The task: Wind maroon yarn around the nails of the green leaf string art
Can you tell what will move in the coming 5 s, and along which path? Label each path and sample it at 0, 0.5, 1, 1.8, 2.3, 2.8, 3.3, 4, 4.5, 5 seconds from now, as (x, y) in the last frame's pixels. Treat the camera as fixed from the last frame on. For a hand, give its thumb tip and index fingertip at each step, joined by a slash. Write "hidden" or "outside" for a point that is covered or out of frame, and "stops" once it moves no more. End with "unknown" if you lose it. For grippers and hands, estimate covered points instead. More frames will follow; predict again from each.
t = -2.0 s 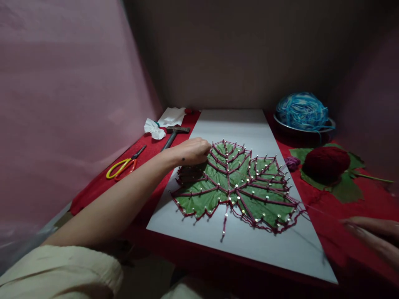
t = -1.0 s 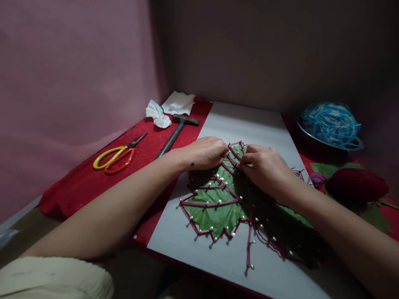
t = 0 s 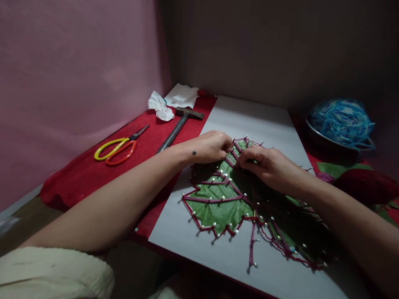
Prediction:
maroon yarn strand: (236, 162) (234, 162) (235, 163) (243, 168) (245, 168) (241, 170) (244, 167) (243, 171) (249, 178) (256, 180)
left hand: (221, 154)/(226, 156) (224, 156)/(226, 158) (222, 156)/(225, 157) (229, 159)/(231, 162) (228, 158)/(228, 166) (230, 160)/(236, 170) (221, 161)/(238, 175) (229, 169)/(235, 178) (236, 168)/(246, 176) (229, 168)/(252, 179)
right hand: (242, 164)/(239, 170) (240, 161)/(237, 168) (241, 162)/(239, 167) (253, 168)/(250, 177) (258, 169)/(255, 177) (245, 177)/(249, 184) (249, 165)/(248, 168) (251, 178)/(249, 184) (257, 181)/(255, 186) (270, 181)/(266, 190)

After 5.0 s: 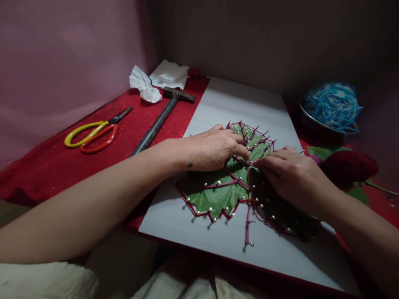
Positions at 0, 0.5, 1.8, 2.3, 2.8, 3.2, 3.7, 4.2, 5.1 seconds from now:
maroon yarn strand: (251, 164) (248, 160) (250, 164) (250, 168) (250, 171) (251, 173) (258, 168) (255, 175) (253, 190)
left hand: (223, 152)/(247, 163) (225, 156)/(243, 167) (230, 157)/(249, 166) (234, 160)/(251, 165) (231, 161)/(250, 164) (231, 161)/(250, 165) (229, 160)/(250, 165) (232, 161)/(248, 166) (230, 161)/(250, 172)
right hand: (264, 164)/(260, 173) (257, 161)/(256, 164) (263, 168)/(253, 171) (266, 173)/(252, 177) (268, 177)/(252, 180) (268, 179)/(259, 189) (277, 174)/(263, 176) (271, 179)/(261, 184) (267, 195)/(256, 202)

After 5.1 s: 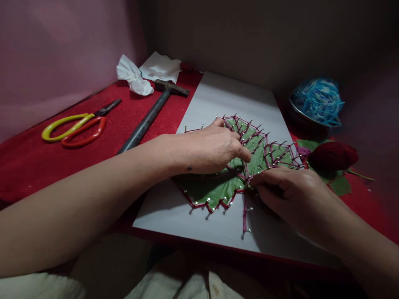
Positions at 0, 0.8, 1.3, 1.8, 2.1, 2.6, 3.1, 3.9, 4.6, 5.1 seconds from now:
maroon yarn strand: (249, 180) (251, 175) (249, 178) (253, 181) (260, 176) (297, 185) (304, 157) outside (316, 152) (272, 171)
left hand: (226, 152)/(245, 164) (225, 161)/(245, 177) (220, 164)/(245, 179) (240, 166)/(245, 176) (254, 172)/(246, 178) (254, 173)/(246, 180) stops
right hand: (262, 184)/(252, 191) (262, 175)/(257, 183) (260, 182)/(254, 192) (266, 186)/(259, 195) (270, 184)/(262, 192) (310, 191)/(307, 194) (324, 155)/(316, 159) outside (332, 162)/(314, 156) (282, 173)/(274, 180)

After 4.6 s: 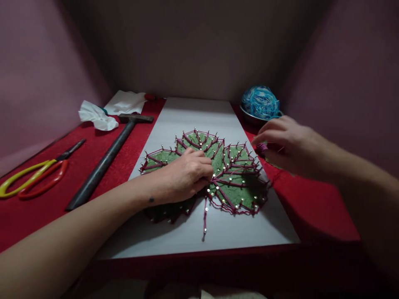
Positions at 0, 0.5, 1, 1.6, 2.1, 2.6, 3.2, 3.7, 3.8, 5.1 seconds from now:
maroon yarn strand: (254, 147) (227, 172) (223, 175) (223, 186) stops
left hand: (210, 179)/(205, 187) (210, 179)/(206, 187) (210, 180)/(206, 187) (211, 177)/(203, 186) (201, 167)/(204, 171) (177, 137)/(182, 139) (150, 105)/(154, 120) (164, 114)/(164, 129) (176, 128)/(177, 134) (202, 178)/(203, 183)
right hand: (267, 152)/(254, 151) (235, 172)/(231, 179) (232, 178)/(226, 182) (238, 187)/(225, 192) (237, 186)/(224, 193) (236, 190)/(223, 195) (238, 190)/(224, 195) (238, 189)/(223, 194) (237, 189)/(222, 194) (237, 189)/(226, 194)

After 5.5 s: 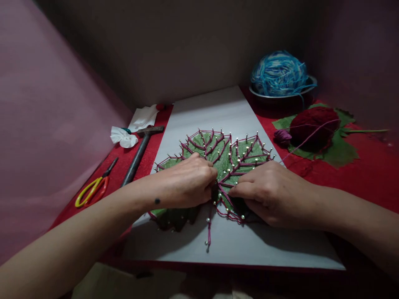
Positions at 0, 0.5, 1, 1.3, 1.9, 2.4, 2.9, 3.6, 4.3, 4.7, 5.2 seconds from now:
maroon yarn strand: (227, 193) (227, 195) (227, 194) (227, 194) (227, 193) (228, 192) (229, 183) (213, 181) (220, 185) (220, 186) (230, 175)
left hand: (205, 184)/(205, 192) (188, 182)/(195, 182) (195, 185)/(197, 190) (197, 180)/(205, 182) (206, 185)/(208, 192) (209, 187)/(208, 192) (211, 188)/(210, 191) (208, 186)/(206, 192) (210, 190)/(213, 192) (209, 188)/(214, 189) (208, 189)/(216, 194)
right hand: (244, 196)/(238, 203) (243, 194)/(232, 201) (243, 195)/(234, 201) (243, 193)/(234, 202) (243, 195)/(234, 201) (241, 197)/(232, 202) (238, 183)/(233, 190) (222, 181)/(223, 187) (233, 193)/(226, 192) (233, 193)/(228, 194) (236, 174)/(237, 182)

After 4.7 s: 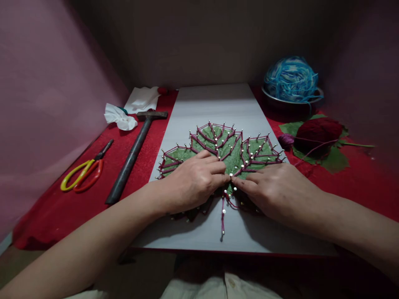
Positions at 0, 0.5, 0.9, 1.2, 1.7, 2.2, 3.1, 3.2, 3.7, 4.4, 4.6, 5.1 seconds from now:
maroon yarn strand: (232, 179) (244, 170) (245, 166) (245, 166) (240, 162) (242, 169) (244, 169) (244, 169) (251, 161) (247, 166) stops
left hand: (225, 181)/(227, 183) (224, 182)/(228, 187) (227, 182)/(232, 182) (227, 184)/(238, 178) (225, 181)/(236, 181) (220, 181)/(236, 181) (230, 180)/(241, 176) (231, 180)/(241, 177) (230, 180)/(242, 177) (233, 180)/(241, 178) (233, 181)/(243, 176) (246, 177)/(245, 170)
right hand: (246, 187)/(239, 188) (251, 170)/(250, 177) (253, 163)/(254, 171) (250, 160)/(255, 166) (247, 161)/(249, 166) (253, 171)/(247, 174) (255, 177)/(247, 178) (256, 177)/(249, 179) (259, 157)/(255, 163) (260, 167)/(251, 172) (258, 169)/(250, 175) (264, 169)/(250, 172)

